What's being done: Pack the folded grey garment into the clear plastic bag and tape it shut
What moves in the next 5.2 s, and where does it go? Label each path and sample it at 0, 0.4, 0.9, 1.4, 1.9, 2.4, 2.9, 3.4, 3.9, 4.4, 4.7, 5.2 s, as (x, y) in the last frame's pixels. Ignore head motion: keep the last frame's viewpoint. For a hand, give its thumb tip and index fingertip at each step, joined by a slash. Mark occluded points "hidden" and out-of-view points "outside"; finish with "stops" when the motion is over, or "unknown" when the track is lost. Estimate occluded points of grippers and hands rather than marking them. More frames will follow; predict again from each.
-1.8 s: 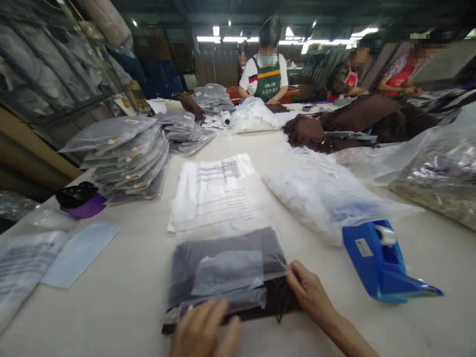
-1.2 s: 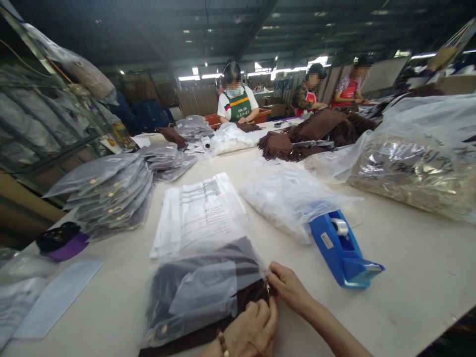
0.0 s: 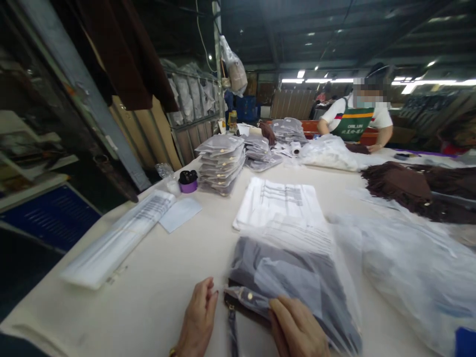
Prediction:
folded dark grey garment: (290, 292) (287, 289) (286, 286) (285, 278) (287, 272) (287, 265) (279, 261) stops
clear plastic bag: (294, 273) (291, 272) (287, 271) (286, 268) (288, 273) (288, 273) (281, 274) stops
left hand: (212, 290)/(214, 281) (225, 272)/(230, 274) (227, 274)/(226, 288) (230, 274)/(228, 288) (234, 286)/(230, 294) (241, 291)/(241, 292) (242, 292)/(238, 297) (231, 303)/(231, 314) (231, 300)/(237, 315) (225, 288)/(227, 295) (221, 287)/(223, 286) (231, 287)/(236, 288)
right hand: (275, 317)/(267, 305) (248, 325)/(237, 305) (258, 313)/(247, 290) (282, 302)/(267, 277) (277, 288)/(264, 263) (270, 274)/(266, 265) (261, 269)/(259, 261) (266, 266)/(260, 257) stops

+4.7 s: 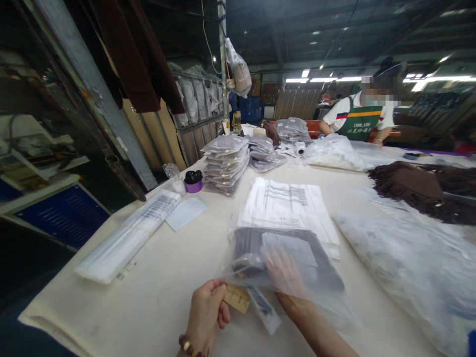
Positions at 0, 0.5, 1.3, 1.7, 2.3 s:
left hand: (227, 282)/(228, 282) (237, 283)/(241, 285) (233, 280)/(237, 279) (249, 267)/(254, 277) (242, 284)/(242, 293)

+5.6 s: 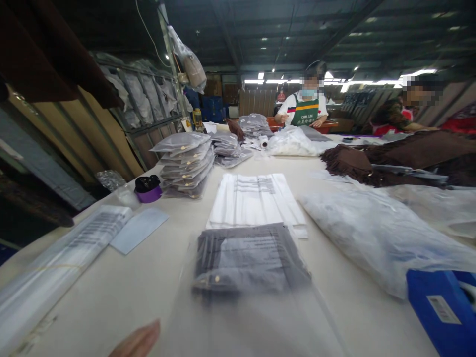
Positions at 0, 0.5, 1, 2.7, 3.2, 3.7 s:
folded dark grey garment: (248, 260) (248, 260) (247, 269) (243, 268) stops
clear plastic bag: (249, 296) (246, 293) (246, 283) (242, 271) stops
strip of clear tape: hidden hidden hidden outside outside (323, 308)
right hand: (339, 329)/(331, 292) (319, 318)/(295, 298) (311, 289)/(303, 297) outside outside (329, 322)/(333, 336)

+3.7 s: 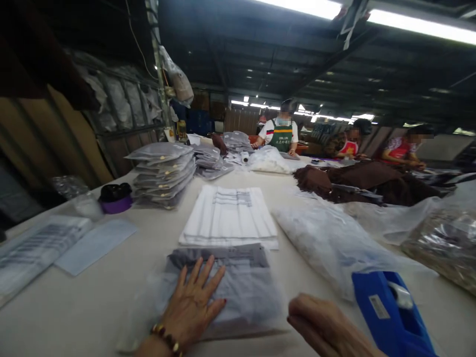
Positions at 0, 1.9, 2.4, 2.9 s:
strip of clear tape: hidden (444, 334) outside (219, 288)
right hand: (292, 325)/(295, 340) (460, 347)/(447, 349) outside (207, 289)/(215, 299)

